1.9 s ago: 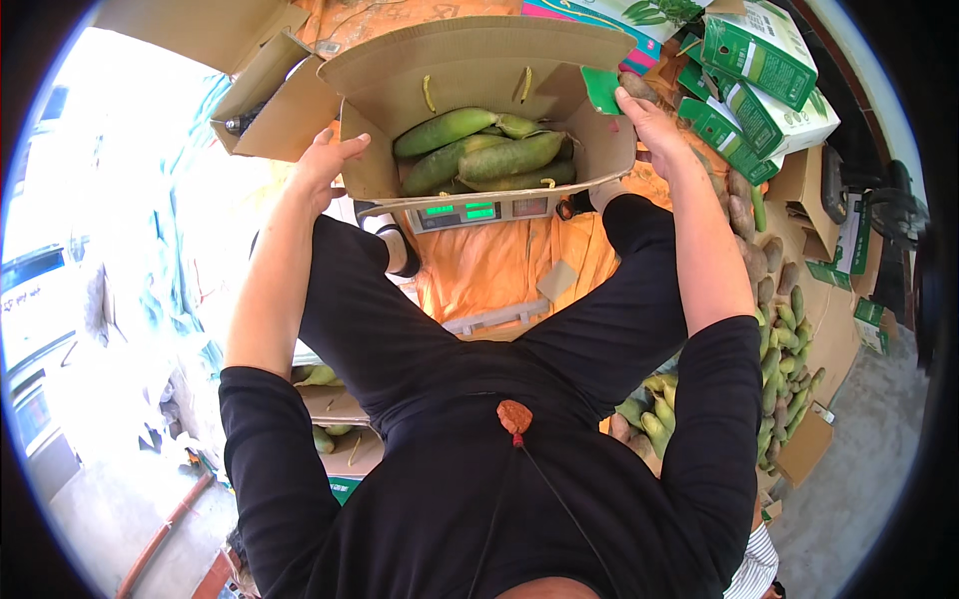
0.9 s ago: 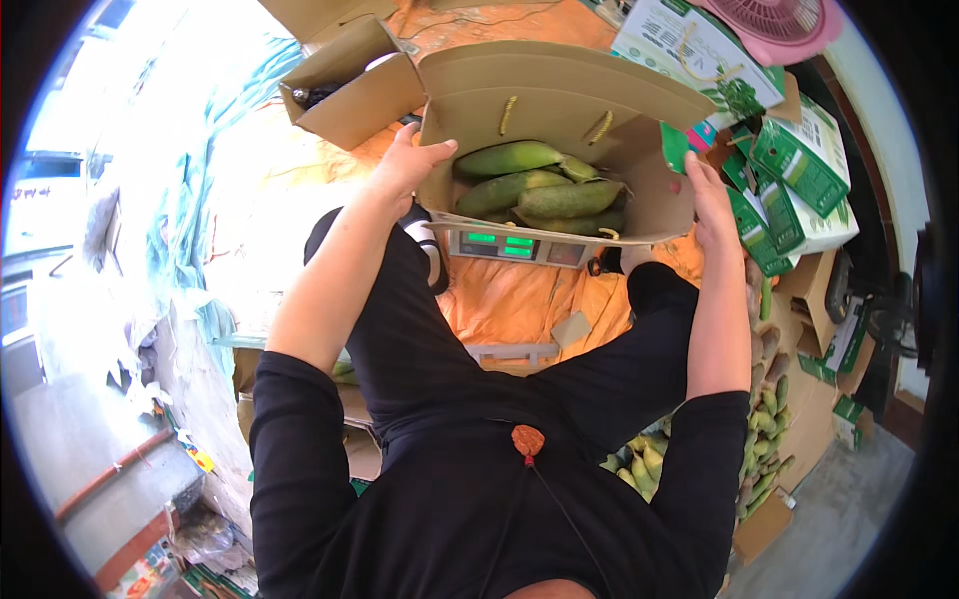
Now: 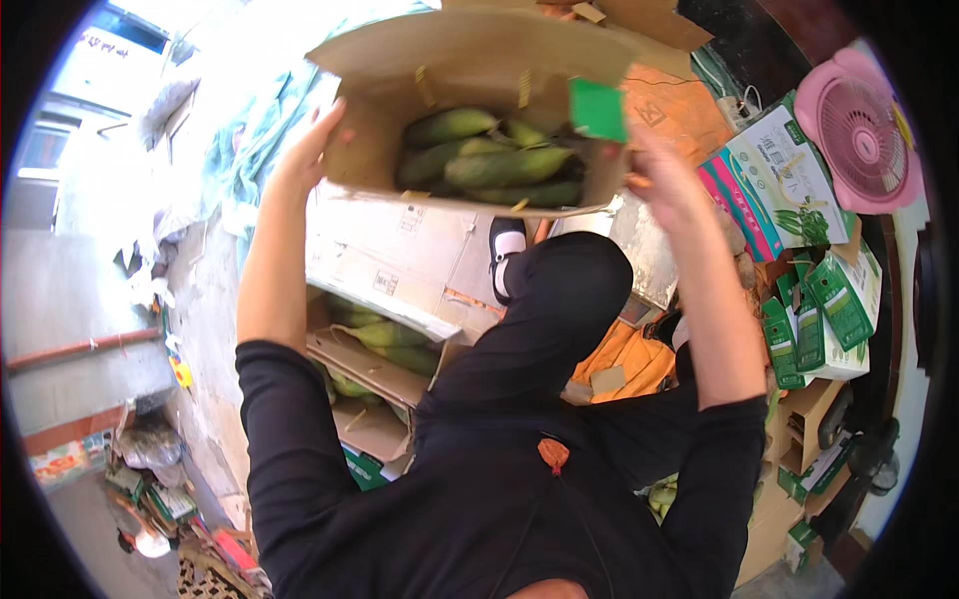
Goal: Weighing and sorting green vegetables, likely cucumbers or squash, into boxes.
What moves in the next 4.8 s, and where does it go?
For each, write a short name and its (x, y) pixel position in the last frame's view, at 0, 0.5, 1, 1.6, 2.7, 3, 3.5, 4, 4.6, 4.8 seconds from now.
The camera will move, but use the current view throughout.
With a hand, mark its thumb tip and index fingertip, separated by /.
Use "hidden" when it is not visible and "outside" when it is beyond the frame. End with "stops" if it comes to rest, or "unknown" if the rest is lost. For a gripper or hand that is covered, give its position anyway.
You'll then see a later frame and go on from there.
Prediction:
cardboard box filled with green radishes: (477, 120) (365, 265) (367, 261) (357, 224) stops
green and white carton with yellow rope handles: (848, 292) (848, 292) (848, 292) (848, 292) (848, 292) (852, 285) (863, 314) (849, 351) (698, 245) (672, 239)
left hand: (341, 104)/(334, 107) (305, 225)/(302, 213) (305, 229)/(296, 210) (374, 147)/(369, 108) (622, 243)/(641, 209) (623, 243)/(640, 208) (616, 237)/(634, 203) (620, 234)/(633, 201) (569, 154)/(563, 148) (566, 160)/(555, 155)
right hand: (628, 118)/(616, 139) (427, 272)/(457, 260) (439, 300)/(440, 288) (499, 187)/(495, 171) (800, 272)/(808, 273) (811, 268)/(811, 267) (876, 361)/(876, 358) (889, 445)/(893, 434) (805, 295)/(802, 284) (760, 285)/(761, 278)

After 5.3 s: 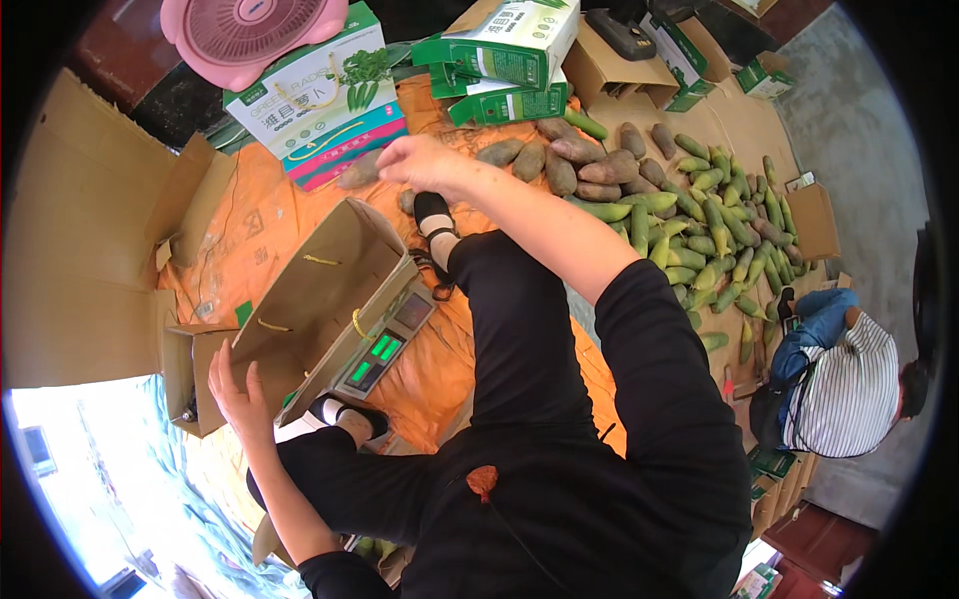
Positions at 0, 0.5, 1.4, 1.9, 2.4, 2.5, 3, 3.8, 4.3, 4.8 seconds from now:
purplish brown radish: hidden hidden (552, 241) (552, 241) (552, 241) (552, 241) (549, 239) (544, 202) (328, 285) (343, 276)
left hand: (249, 366)/(223, 341) (561, 320)/(557, 293) (582, 340)/(576, 319) (301, 346)/(294, 322) (338, 372)/(303, 350) (342, 376)/(305, 352) (332, 375)/(305, 355) (332, 378)/(315, 351) (328, 371)/(320, 369) (328, 370)/(320, 370)
right hand: (381, 180)/(381, 172) (459, 170)/(457, 164) (472, 229)/(472, 220) (524, 283)/(526, 280) (568, 269)/(574, 264) (566, 261)/(573, 255) (546, 253)/(567, 239) (549, 216)/(554, 200) (361, 292)/(339, 263) (355, 262)/(337, 251)

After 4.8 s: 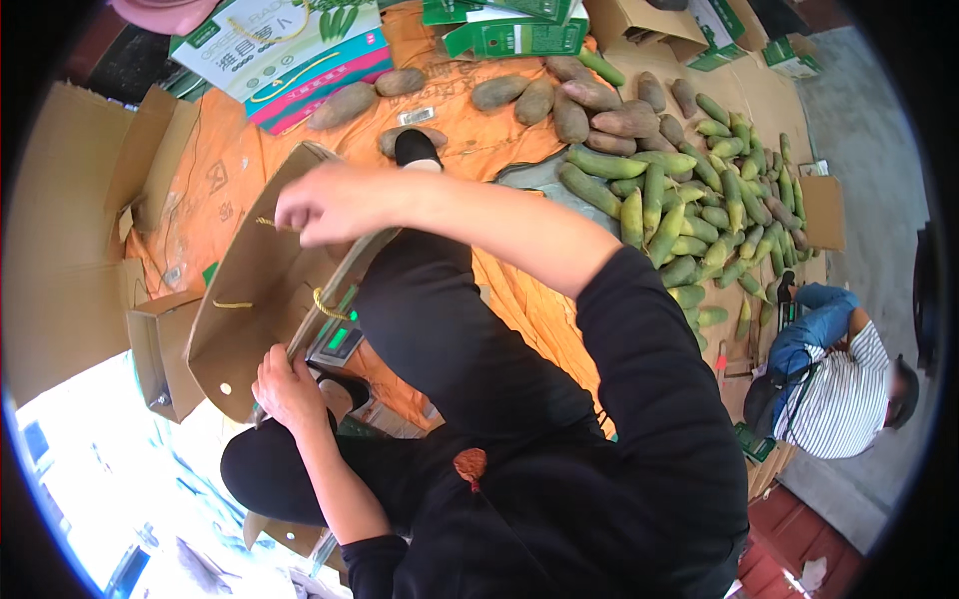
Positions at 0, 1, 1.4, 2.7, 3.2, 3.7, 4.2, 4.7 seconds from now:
purplish brown radish: (308, 243) (338, 218) stops
brown radish: hidden (508, 203) (457, 137) (310, 316) stops
dark green radish: (632, 219) (632, 219) hidden hidden hidden (625, 237) (611, 258) (602, 264)
right hand: (319, 232)/(298, 217) (513, 227)/(523, 192) (453, 168)/(457, 119) (251, 218)/(233, 191) (603, 187)/(622, 171) (616, 211)/(629, 195) (588, 245)/(587, 237) (590, 261)/(588, 250)

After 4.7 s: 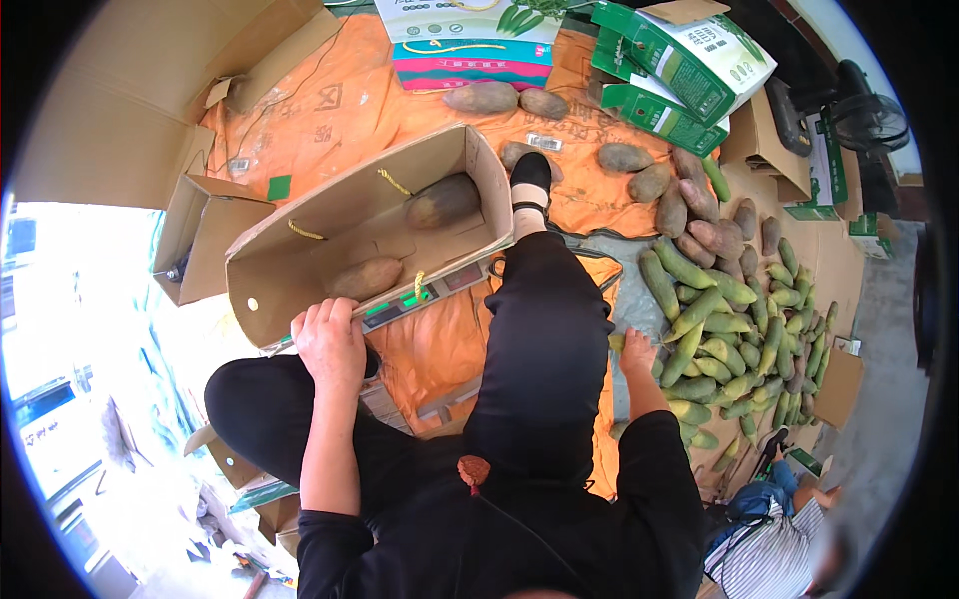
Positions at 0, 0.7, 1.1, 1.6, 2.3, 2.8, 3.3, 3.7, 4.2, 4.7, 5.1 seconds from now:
dark green radish: (635, 352) (643, 164) (302, 228) (358, 240) stops
long green radish: (658, 283) (658, 283) (658, 283) (658, 283) (652, 275) (635, 299) (651, 273) (667, 166) (440, 234) stops
right hand: (629, 345)/(631, 334) (657, 203)/(699, 145) (334, 253)/(308, 210) (483, 160)/(481, 138) (643, 285)/(662, 270) (632, 307)/(637, 287) (638, 283)/(656, 260) (699, 192)/(722, 145) (510, 194)/(514, 185) (649, 315)/(658, 314) (673, 320)/(700, 322)

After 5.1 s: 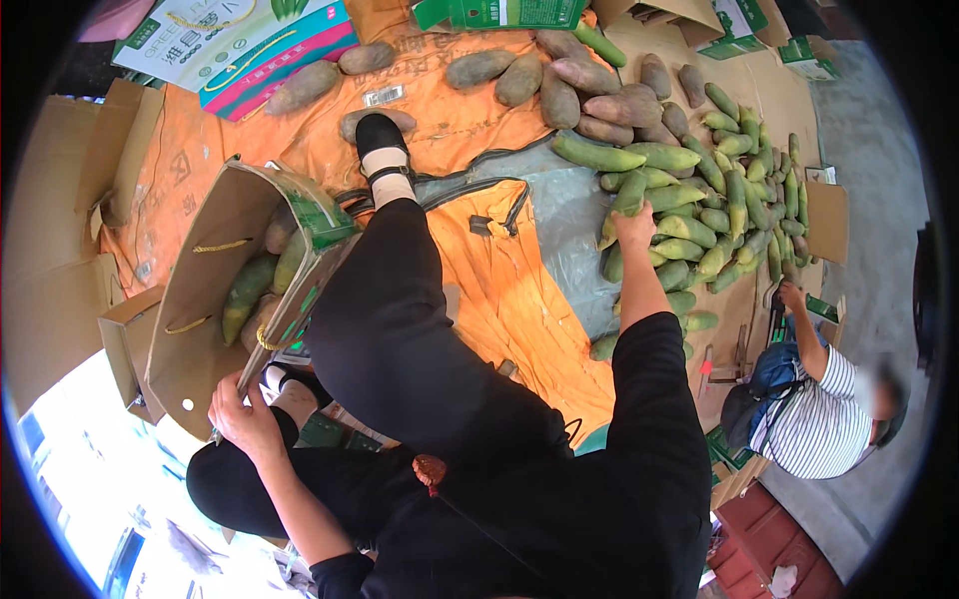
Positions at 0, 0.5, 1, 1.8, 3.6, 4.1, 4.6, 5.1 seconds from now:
green and white carton with yellow rope handles: (243, 292) (241, 293) (235, 293) (233, 305) (242, 291) (239, 295) (233, 302) (232, 310)
green radish with pale tip: (623, 205) (574, 198) (526, 187) (307, 147) (243, 318) stops
light green radish: (631, 237) (631, 237) (631, 237) hidden (575, 175) (557, 195) (541, 180) (323, 144)
right hand: (612, 214)/(644, 204) (586, 201)/(619, 195) (511, 213)/(538, 198) (346, 220)/(324, 142) (583, 218)/(593, 185) (560, 223)/(573, 186) (535, 214)/(548, 187) (290, 255)/(243, 170)

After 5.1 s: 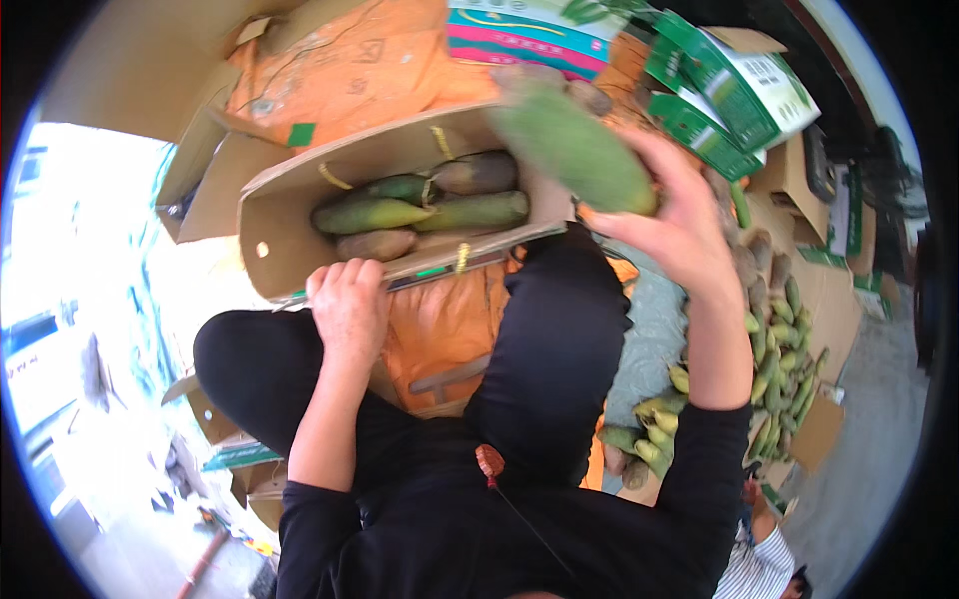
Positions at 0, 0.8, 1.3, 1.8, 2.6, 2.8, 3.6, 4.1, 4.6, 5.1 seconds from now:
light green radish: (577, 147) (382, 246) stops
curved green radish: (695, 282) (695, 282) (687, 280) (683, 286) (688, 271) (698, 249) (478, 205) stops
left hand: (379, 283)/(377, 277) (374, 279)/(367, 275) (358, 289)/(358, 276) (362, 286)/(363, 277) (370, 286)/(373, 273) (375, 283)/(376, 274) (385, 280)/(377, 274) (384, 283)/(381, 257) (317, 309)/(314, 254) (286, 265)/(278, 221)
right hand: (597, 215)/(606, 133) (649, 270)/(660, 257) (697, 295)/(701, 283) (691, 292)/(691, 279) (684, 278)/(697, 258) (714, 258)/(732, 245) (595, 168)/(603, 140) (567, 310)/(570, 302) (586, 345)/(596, 339) (584, 347)/(598, 349)

